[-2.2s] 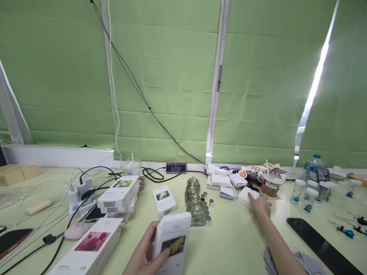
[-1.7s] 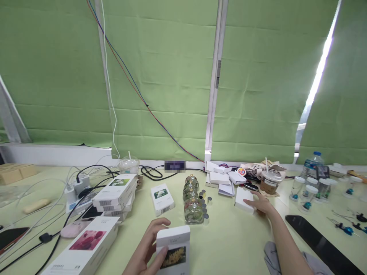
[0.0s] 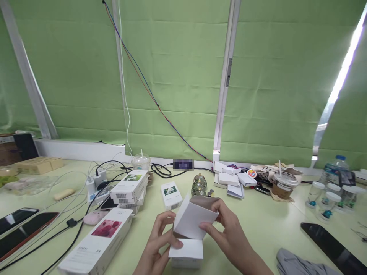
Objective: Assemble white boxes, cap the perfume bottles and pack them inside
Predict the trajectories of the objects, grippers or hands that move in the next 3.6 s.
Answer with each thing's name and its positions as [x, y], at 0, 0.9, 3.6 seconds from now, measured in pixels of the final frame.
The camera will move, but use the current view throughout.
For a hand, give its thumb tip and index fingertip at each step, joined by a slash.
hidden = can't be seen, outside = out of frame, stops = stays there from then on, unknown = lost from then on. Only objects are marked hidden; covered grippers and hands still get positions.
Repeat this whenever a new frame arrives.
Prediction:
white carton with yellow flower picture: [187, 252] [188, 252] [174, 188]
left hand: [179, 242]/[182, 252] [180, 244]/[183, 252] [174, 204]/[175, 183]
right hand: [203, 220]/[211, 220] [201, 226]/[196, 221] [239, 201]/[236, 197]

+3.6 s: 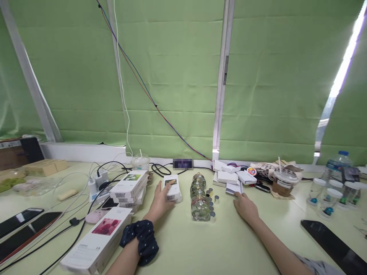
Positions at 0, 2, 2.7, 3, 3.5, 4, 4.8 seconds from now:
white carton with yellow flower picture: [171, 187] [162, 184] stops
white carton with pink rose picture: [100, 236] [158, 248] [170, 250] [176, 251] [184, 253] [187, 262] [185, 262]
plain white cardboard insert: [233, 188] [239, 212] [237, 211] [239, 210] [244, 202] [186, 215] [172, 225]
left hand: [173, 203]/[173, 182] [160, 240]/[157, 218] unknown
right hand: [237, 199]/[235, 195] [248, 231]/[242, 209] [242, 223]/[240, 200] [250, 225]/[241, 201] [246, 209]/[244, 193] [197, 225]/[195, 208] [184, 241]/[183, 229]

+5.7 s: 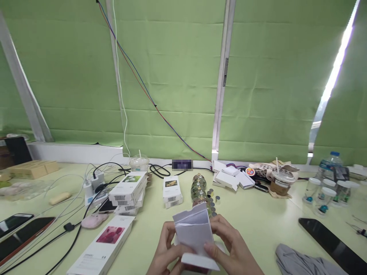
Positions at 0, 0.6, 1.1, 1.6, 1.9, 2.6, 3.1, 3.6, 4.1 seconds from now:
white carton with pink rose picture: hidden hidden [193, 245] [183, 230] [181, 216] [177, 206] stops
plain white cardboard insert: [195, 231] [198, 249] hidden hidden hidden hidden hidden hidden hidden
white carton with pink rose picture: [104, 244] [104, 244] [104, 244] [104, 244] [104, 244] [104, 244] [118, 238] [183, 250] [198, 252]
plain white cardboard insert: [228, 180] [228, 180] [228, 180] [228, 180] [228, 180] [228, 181] [232, 183] [248, 198] [245, 209]
left hand: [191, 257]/[197, 258] [191, 261]/[198, 265] [188, 252]/[168, 210] [163, 262]/[181, 236] [166, 239]/[180, 220] [145, 239]/[145, 215] [115, 248]/[109, 218] [181, 253]/[172, 219] [188, 248]/[194, 246]
right hand: [205, 244]/[197, 236] [207, 248]/[207, 217] [220, 228]/[214, 222] [229, 208]/[231, 210] [235, 184]/[237, 188] [228, 184]/[231, 183] [233, 186]/[237, 185] [253, 198]/[256, 191] [246, 200]/[248, 197]

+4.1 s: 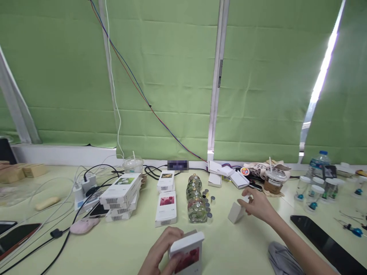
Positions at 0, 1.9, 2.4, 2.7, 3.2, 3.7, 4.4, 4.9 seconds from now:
white carton with pink rose picture: [187, 254] hidden [182, 239] [162, 212] [167, 204] stops
plain white cardboard insert: [238, 209] [205, 248] hidden hidden hidden hidden hidden hidden
white carton with green jasmine picture: [122, 188] [122, 188] [122, 188] [122, 188] [122, 188] [122, 188] [118, 188] [157, 237]
plain white cardboard insert: [215, 180] [215, 180] [215, 180] [215, 180] [214, 179] [223, 192] [224, 197] [235, 208]
right hand: [240, 200]/[242, 197] [207, 263]/[199, 229] [210, 262]/[205, 220] [226, 215]/[223, 208] [220, 192]/[215, 184] [238, 204]/[231, 205] [225, 202]/[229, 193] [243, 221]/[237, 201]

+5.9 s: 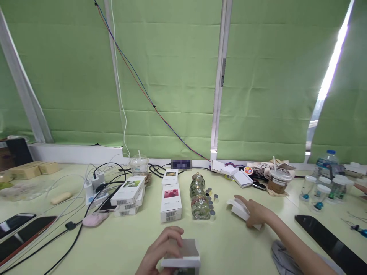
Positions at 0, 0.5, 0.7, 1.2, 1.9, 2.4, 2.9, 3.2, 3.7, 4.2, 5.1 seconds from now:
white carton with green jasmine picture: [182, 258] [204, 257] [209, 256] [206, 263] [202, 262] [205, 261] [206, 265] [202, 261] [188, 234] [170, 169] [165, 175]
plain white cardboard insert: [242, 211] [248, 194] [231, 200] [217, 230] [216, 233] [215, 230] [213, 236] [204, 244] hidden hidden hidden
left hand: [179, 261]/[182, 267] [204, 264]/[209, 268] [209, 262]/[211, 268] [206, 257]/[211, 265] [204, 259]/[209, 266] [203, 258]/[208, 264] [207, 274]/[209, 274] [201, 271]/[208, 274] [183, 229]/[166, 197] [170, 161]/[169, 159] [137, 191]/[121, 182]
right hand: [251, 225]/[235, 196] [241, 207]/[239, 185] [221, 226]/[216, 202] [212, 264]/[206, 209] [213, 261]/[206, 212] [232, 215]/[229, 212] [225, 220]/[229, 225] [211, 247]/[211, 245] [222, 222]/[218, 225] [230, 206]/[230, 210] [240, 184]/[246, 181]

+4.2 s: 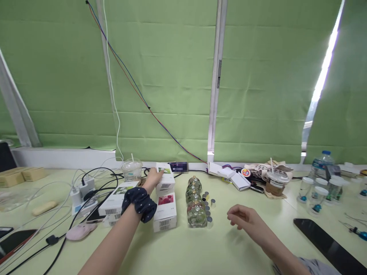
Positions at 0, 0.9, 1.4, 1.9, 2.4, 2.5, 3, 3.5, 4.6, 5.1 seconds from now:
white carton with green jasmine picture: [165, 174] [160, 180] stops
white carton with green jasmine picture: [118, 197] [121, 196] [138, 218] [170, 260] outside outside outside outside outside outside
plain white cardboard insert: [240, 181] [237, 183] [245, 209] [246, 220] [247, 225] [244, 223] [244, 225] [246, 214] [205, 237] [197, 265]
left hand: [165, 165]/[164, 163] [129, 199]/[112, 189] unknown
right hand: [228, 213]/[228, 218] [238, 188]/[244, 184] [250, 219]/[252, 204] [253, 222]/[253, 216] [246, 219]/[252, 208] [238, 218]/[245, 203] [242, 232]/[238, 205] [254, 225]/[244, 206] [198, 241]/[203, 202] [193, 272]/[198, 216]

